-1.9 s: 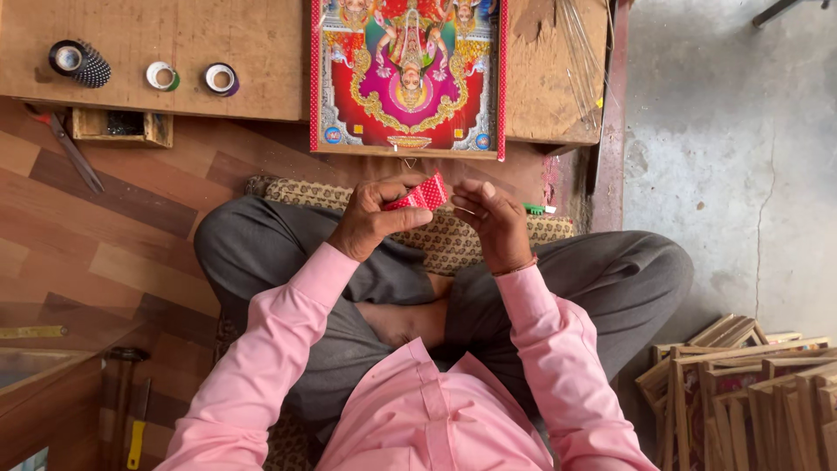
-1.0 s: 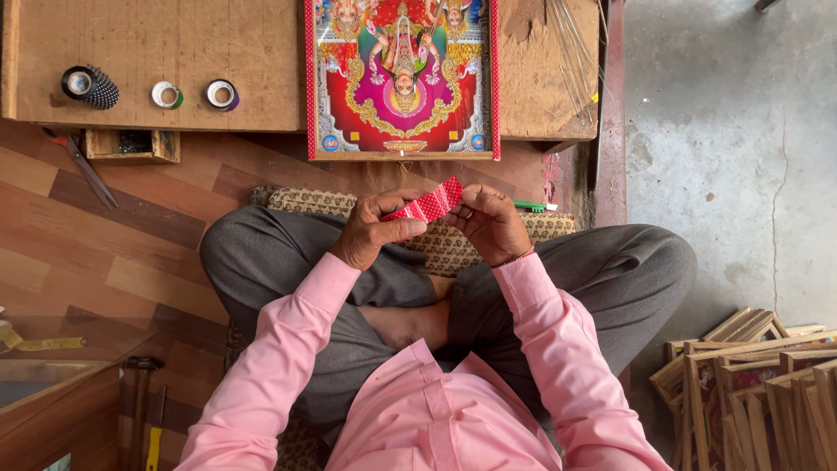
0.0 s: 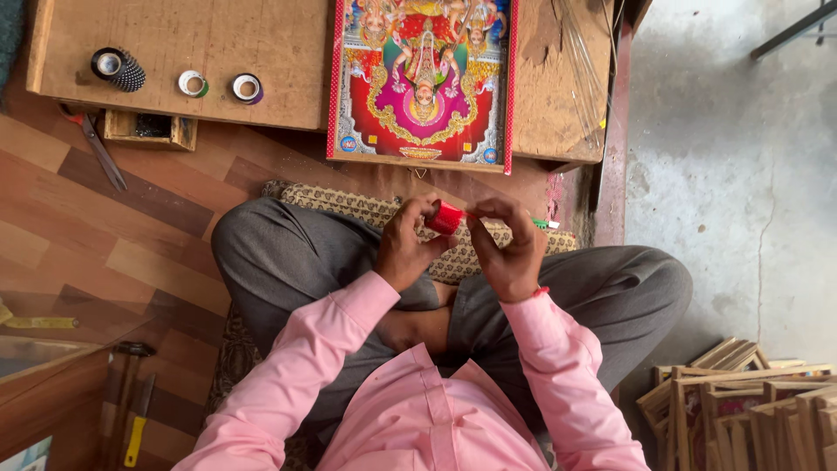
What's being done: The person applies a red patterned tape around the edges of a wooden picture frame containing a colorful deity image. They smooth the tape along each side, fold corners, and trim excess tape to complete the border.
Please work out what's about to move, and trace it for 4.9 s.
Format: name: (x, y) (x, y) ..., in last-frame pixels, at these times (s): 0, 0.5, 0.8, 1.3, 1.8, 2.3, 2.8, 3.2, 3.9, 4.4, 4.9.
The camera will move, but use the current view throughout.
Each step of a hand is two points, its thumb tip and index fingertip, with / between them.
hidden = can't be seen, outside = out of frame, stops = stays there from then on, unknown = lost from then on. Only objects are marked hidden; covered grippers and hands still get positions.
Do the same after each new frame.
red polka-dot tape roll: (445, 217) (465, 247) (472, 244) (470, 267) (466, 265) (469, 256) (471, 254) (450, 258) (450, 276) stops
left hand: (455, 240)/(436, 200) (470, 231)/(469, 228) (476, 236)/(473, 229) (473, 235)/(474, 227) (481, 229)/(480, 224) (484, 230)/(480, 224) (475, 220)/(471, 219) (462, 228)/(459, 224) (466, 237)/(471, 229) (473, 236)/(474, 230) (474, 238)/(472, 235)
right hand: (474, 221)/(483, 206) (488, 246)/(504, 223) (505, 253)/(516, 230) (484, 250)/(491, 232) (491, 246)/(495, 236) (496, 244)/(500, 236) (514, 244)/(515, 234) (492, 241)/(495, 226) (480, 259)/(481, 239) (488, 254)/(489, 239) (492, 254)/(495, 239)

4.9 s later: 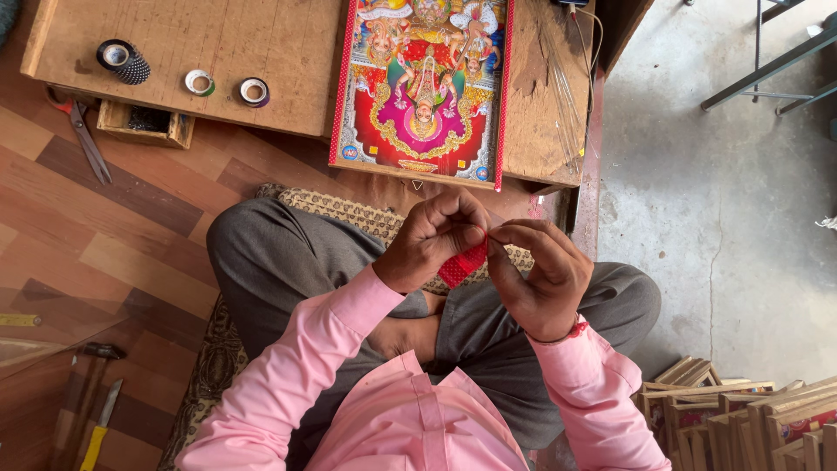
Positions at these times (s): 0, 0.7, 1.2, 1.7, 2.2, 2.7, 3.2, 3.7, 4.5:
red polka-dot tape roll: (462, 264) (465, 244) (471, 234) (452, 236) (385, 212) (331, 185) (338, 177) (334, 178) (335, 172)
left hand: (479, 234)/(476, 232) (481, 230)/(479, 215) (467, 244)/(464, 216) (460, 236)/(452, 223) (409, 219)/(389, 212) (354, 179)/(329, 172) (356, 168)/(349, 164) (355, 170)/(346, 163) (355, 163)/(349, 162)
right hand: (496, 248)/(501, 232) (490, 236)/(494, 226) (492, 227)/(500, 223) (498, 221)/(507, 219) (508, 206)/(507, 210) (513, 190)/(512, 194) (514, 188)/(513, 191) (511, 190)/(510, 198) (510, 191)/(510, 201)

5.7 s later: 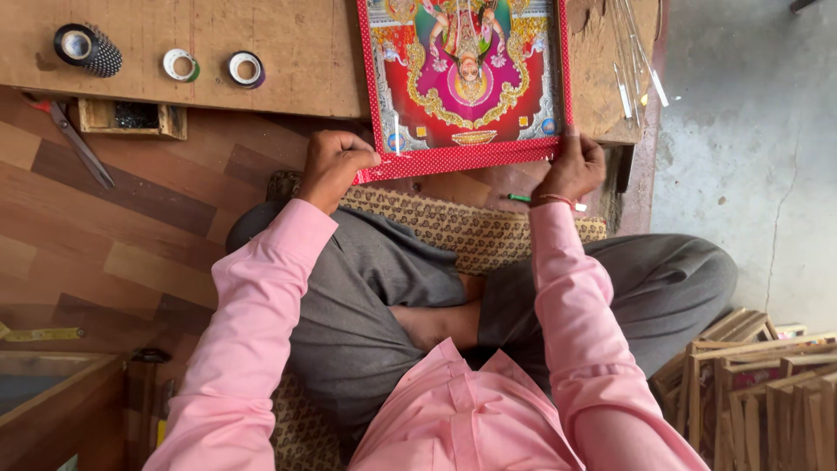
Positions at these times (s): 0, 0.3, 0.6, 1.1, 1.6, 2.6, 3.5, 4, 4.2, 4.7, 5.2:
framed deity picture: (467, 71) (468, 71) (473, 59) (474, 33) (468, 29) (473, 43) (476, 42) (477, 34) (492, 31) (534, 49) (699, 63)
red polka-dot tape roll: (361, 174) (362, 176) (361, 177) (362, 176) (347, 182) (360, 177) (315, 118) (278, 70) stops
small clear glass strip: (623, 92) (623, 92) (621, 90) (618, 86) (615, 83) (380, 161) (630, 93) (630, 93) (630, 93) hidden hidden
left hand: (377, 157)/(376, 156) (378, 159)/(377, 160) (378, 154)/(378, 154) (381, 149)/(379, 144) (380, 157)/(378, 152) (383, 148)/(387, 149) (324, 57)/outside (398, 103)/(390, 121) (411, 111)/(411, 116) (491, 176)/(490, 156) (422, 81)/(280, 17)
right hand: (573, 125)/(575, 134) (453, 142)/(492, 151) (390, 148)/(408, 139) (626, 98)/(631, 91) (610, 93)/(622, 91) (388, 173)/(388, 157) (457, 139)/(471, 117) (386, 164)/(416, 131) (480, 183)/(501, 165) (581, 145)/(585, 135) outside

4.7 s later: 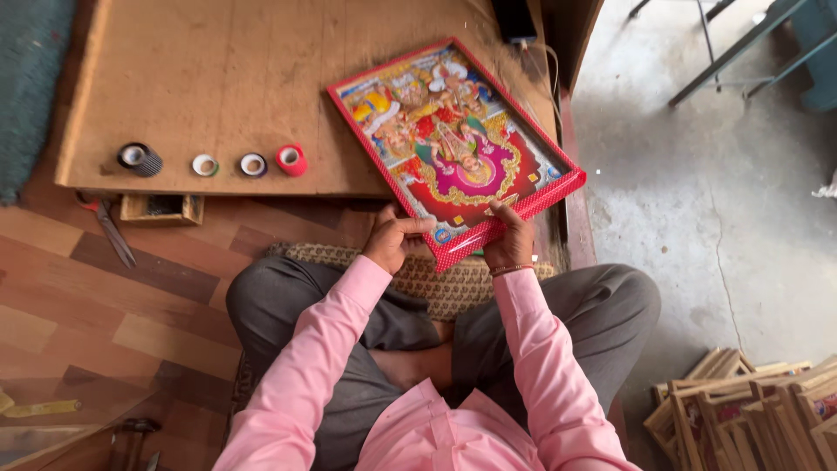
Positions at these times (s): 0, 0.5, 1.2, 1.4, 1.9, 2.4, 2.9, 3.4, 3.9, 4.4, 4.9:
framed deity picture: (451, 147) (509, 113) (449, 217) (465, 218) (462, 221) (462, 212) (456, 208) (453, 212) (436, 218) (429, 212) (430, 221)
left hand: (429, 221)/(429, 210) (365, 151)/(281, 124) (389, 226)/(331, 196) (471, 200)/(460, 161) (501, 189)/(485, 184) (494, 156)/(477, 179) (496, 155)/(475, 169) (488, 146)/(478, 143) (431, 170)/(413, 165) (430, 151)/(409, 148) (344, 206)/(326, 172)
right hand: (498, 203)/(501, 197) (646, 172)/(637, 128) (487, 195)/(461, 167) (488, 199)/(476, 161) (586, 201)/(583, 179) (597, 175)/(590, 171) (591, 170)/(588, 166) (500, 227)/(497, 207) (492, 219)/(488, 202) (434, 216)/(428, 200) (430, 214)/(431, 200)

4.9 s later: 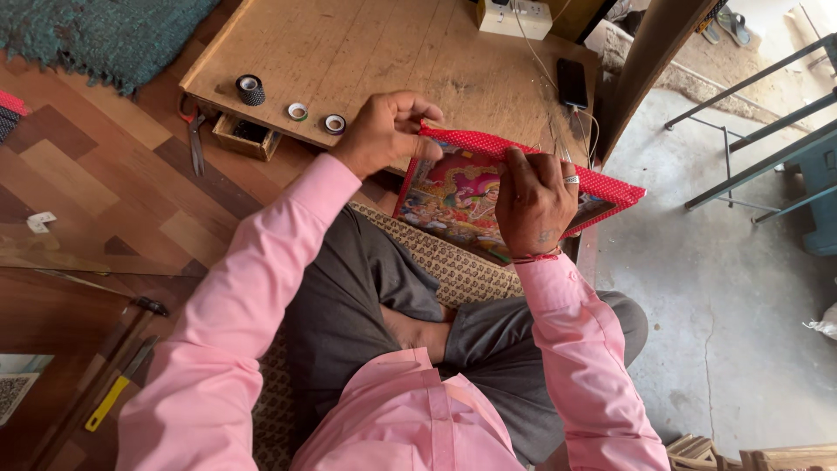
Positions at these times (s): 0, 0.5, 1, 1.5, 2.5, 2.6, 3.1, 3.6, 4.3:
framed deity picture: (490, 194) (481, 195) (479, 195) (491, 194) (502, 189) (500, 185) (503, 188) (507, 190) (522, 192)
left hand: (442, 143)/(433, 123) (421, 104)/(422, 108) (439, 129)/(437, 126) (440, 121)/(435, 125) (418, 127)/(426, 124) (419, 131)/(425, 128) (444, 119)/(440, 129) (444, 119)/(441, 125) (452, 122)/(447, 126)
right hand: (504, 164)/(510, 149) (498, 170)/(504, 155) (496, 170)/(507, 155) (474, 169)/(477, 145) (460, 151)/(460, 127) (459, 152)/(459, 129) (461, 154)/(463, 128) (525, 169)/(522, 148) (629, 191)/(641, 173)

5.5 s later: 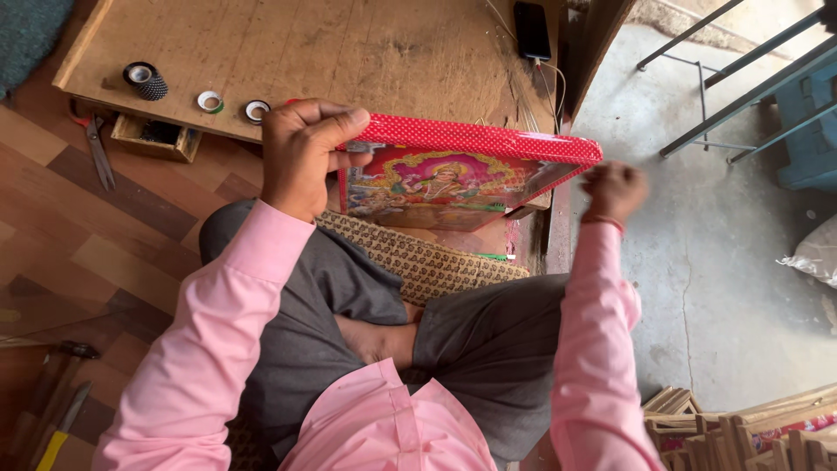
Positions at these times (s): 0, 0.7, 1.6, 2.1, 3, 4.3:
framed deity picture: (445, 173) (433, 200) (418, 204) (416, 207) (443, 194) (426, 184)
small clear glass strip: hidden (493, 165) (475, 171) (467, 173) hidden hidden
left hand: (359, 113)/(362, 117) (360, 140)/(362, 148) (357, 143)/(360, 151) (360, 147)/(362, 157) (348, 124)/(348, 126) (358, 110)/(355, 121)
right hand: (612, 162)/(608, 163) (508, 185)/(504, 176) (480, 183)/(488, 175) (468, 180)/(496, 135) (563, 175)/(565, 172) (434, 122)/(449, 132)

